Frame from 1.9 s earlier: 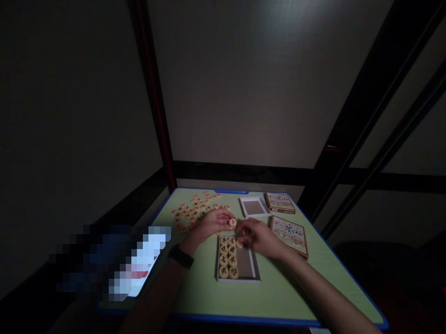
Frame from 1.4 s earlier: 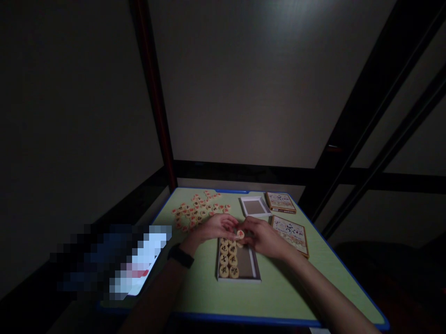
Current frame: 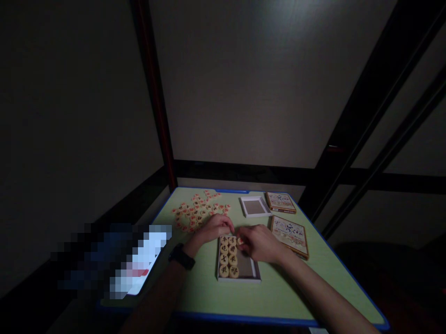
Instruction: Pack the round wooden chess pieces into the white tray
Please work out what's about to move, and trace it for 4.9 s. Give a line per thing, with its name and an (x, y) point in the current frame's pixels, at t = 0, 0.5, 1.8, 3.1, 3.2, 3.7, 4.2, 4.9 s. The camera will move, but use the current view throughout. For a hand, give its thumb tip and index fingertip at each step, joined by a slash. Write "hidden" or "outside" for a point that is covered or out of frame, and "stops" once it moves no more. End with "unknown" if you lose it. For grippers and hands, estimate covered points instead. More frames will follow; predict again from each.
round wooden chess piece: (219, 195) (219, 195) (219, 195) (219, 195) (219, 195) (214, 194) (210, 193) hidden
left hand: (229, 232)/(233, 234) (230, 233)/(233, 235) (198, 222)/(201, 217) (198, 234)/(202, 233) (199, 233)/(204, 233) (209, 235)/(213, 235) (213, 239)/(217, 236) (212, 240)/(218, 236)
right hand: (244, 246)/(240, 241) (243, 247)/(239, 241) (249, 230)/(243, 228) (246, 220)/(240, 218) (240, 210)/(234, 208) (217, 198)/(214, 200) (215, 200)/(211, 201) (208, 192)/(203, 192)

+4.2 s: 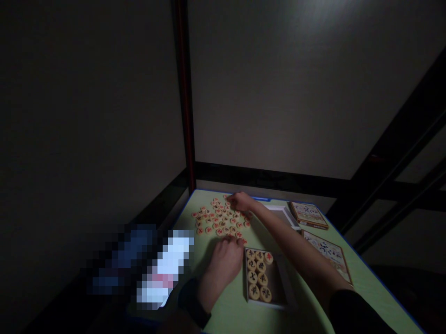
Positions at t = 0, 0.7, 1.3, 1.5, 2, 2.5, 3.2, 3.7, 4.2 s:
round wooden chess piece: (229, 199) hidden hidden hidden (234, 206) (274, 227) (275, 240) (275, 240) (281, 249)
round wooden chess piece: (226, 198) (225, 194) hidden hidden hidden (263, 226) (260, 240) (261, 240) (271, 248)
left hand: (235, 250)/(239, 247) (235, 251)/(240, 247) (236, 252)/(241, 250) (235, 252)/(240, 251) (234, 229)/(239, 230) (274, 223)/(271, 223) (272, 238)/(271, 233) (272, 240)/(268, 232) (268, 238)/(266, 237)
right hand: (235, 206)/(230, 207) (228, 197)/(222, 196) (211, 201)/(213, 197) (209, 202)/(211, 197) (234, 208)/(230, 205) (281, 230)/(275, 223) (272, 246)/(270, 236) (272, 248)/(270, 234) (279, 253)/(274, 245)

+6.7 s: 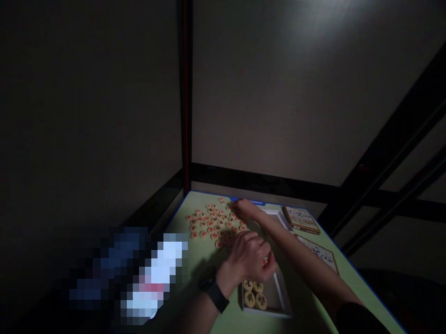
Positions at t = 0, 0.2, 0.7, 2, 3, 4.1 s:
round wooden chess piece: (222, 200) (222, 200) (222, 200) hidden (225, 195) (266, 236)
round wooden chess piece: hidden (234, 206) (260, 218) hidden hidden (266, 240)
left hand: (268, 255)/(263, 257) (266, 252)/(263, 255) (250, 231)/(249, 237) (267, 247)/(263, 252) (246, 223)/(251, 232) (268, 233)/(261, 236)
right hand: (237, 212)/(234, 214) (238, 209)/(232, 208) (261, 221)/(255, 215) (222, 206)/(221, 200) (229, 203)/(224, 197) (266, 243)/(264, 235)

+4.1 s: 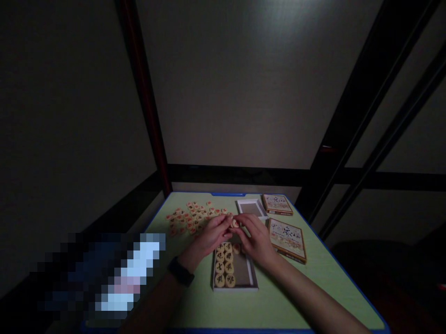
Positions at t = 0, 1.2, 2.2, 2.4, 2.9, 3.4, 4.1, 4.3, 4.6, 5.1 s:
round wooden chess piece: (235, 223) (238, 261) (236, 259) stops
round wooden chess piece: (234, 226) (238, 265) hidden hidden hidden hidden hidden hidden hidden hidden
left hand: (235, 219)/(232, 224) (232, 222)/(232, 233) (233, 224)/(232, 238) (233, 224)/(233, 237) (210, 211)/(212, 215) (221, 223)/(221, 227) (220, 220)/(221, 226) (220, 219)/(221, 226) (220, 219)/(221, 225) (217, 206)/(220, 207)
right hand: (235, 229)/(232, 221) (245, 268)/(237, 264) (241, 260)/(237, 261) (242, 261)/(238, 261) (241, 257)/(240, 259) (224, 206)/(218, 203) (200, 205)/(198, 207) (198, 207)/(196, 210) (197, 206)/(195, 208) (226, 207)/(220, 204)

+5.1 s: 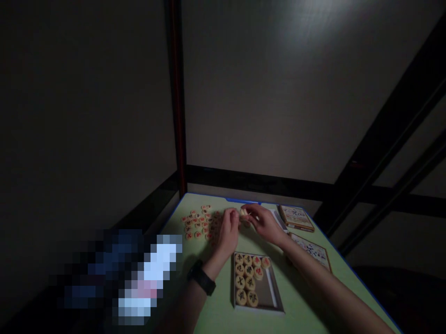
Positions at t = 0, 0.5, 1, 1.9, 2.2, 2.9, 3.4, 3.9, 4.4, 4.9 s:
round wooden chess piece: (244, 212) (255, 230) (255, 236) (257, 238) (261, 234) hidden hidden hidden hidden hidden
round wooden chess piece: (246, 218) hidden hidden hidden (252, 234) (253, 236) (254, 238) (255, 238) (257, 240) (262, 246)
left hand: (236, 214)/(239, 215) (255, 225)/(253, 228) (256, 227)/(251, 236) (258, 229)/(253, 236) (255, 225)/(251, 235) (256, 224)/(254, 240) (258, 227)/(257, 240) (259, 227)/(258, 239) (260, 229)/(257, 238) (268, 241)/(259, 249)
right hand: (245, 216)/(239, 211) (258, 234)/(254, 228) (254, 242)/(252, 234) (255, 243)/(254, 236) (259, 238)/(257, 233) (268, 282)/(266, 276) (268, 273)/(262, 269) (268, 273)/(262, 267) (267, 271)/(262, 267) (266, 253)/(264, 253)

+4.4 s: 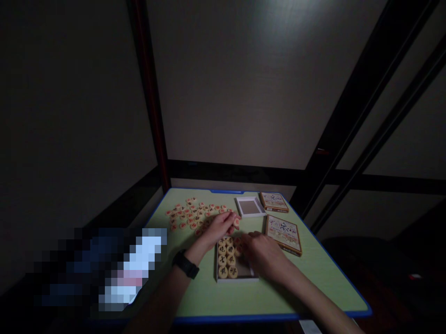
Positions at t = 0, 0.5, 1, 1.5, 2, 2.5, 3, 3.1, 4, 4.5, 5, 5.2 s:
round wooden chess piece: (237, 223) (241, 227) (243, 235) (245, 242) (247, 250) stops
left hand: (239, 213)/(238, 222) (245, 222)/(240, 231) (242, 216)/(240, 228) (241, 216)/(240, 229) (240, 215)/(239, 227) (230, 217)/(228, 216) (192, 237)/(188, 226) (191, 236)/(187, 225) (197, 235)/(202, 232) (199, 234)/(204, 228) (199, 232)/(205, 233) (200, 232)/(206, 232)
right hand: (247, 249)/(243, 246) (246, 234)/(244, 234) (249, 249)/(244, 253) (248, 249)/(243, 254) (254, 249)/(247, 248) (252, 221)/(248, 219) (252, 225)/(248, 225) (253, 225)/(248, 225) (251, 227)/(245, 227) (225, 221)/(218, 223) (214, 217)/(211, 218) (213, 208)/(208, 203)

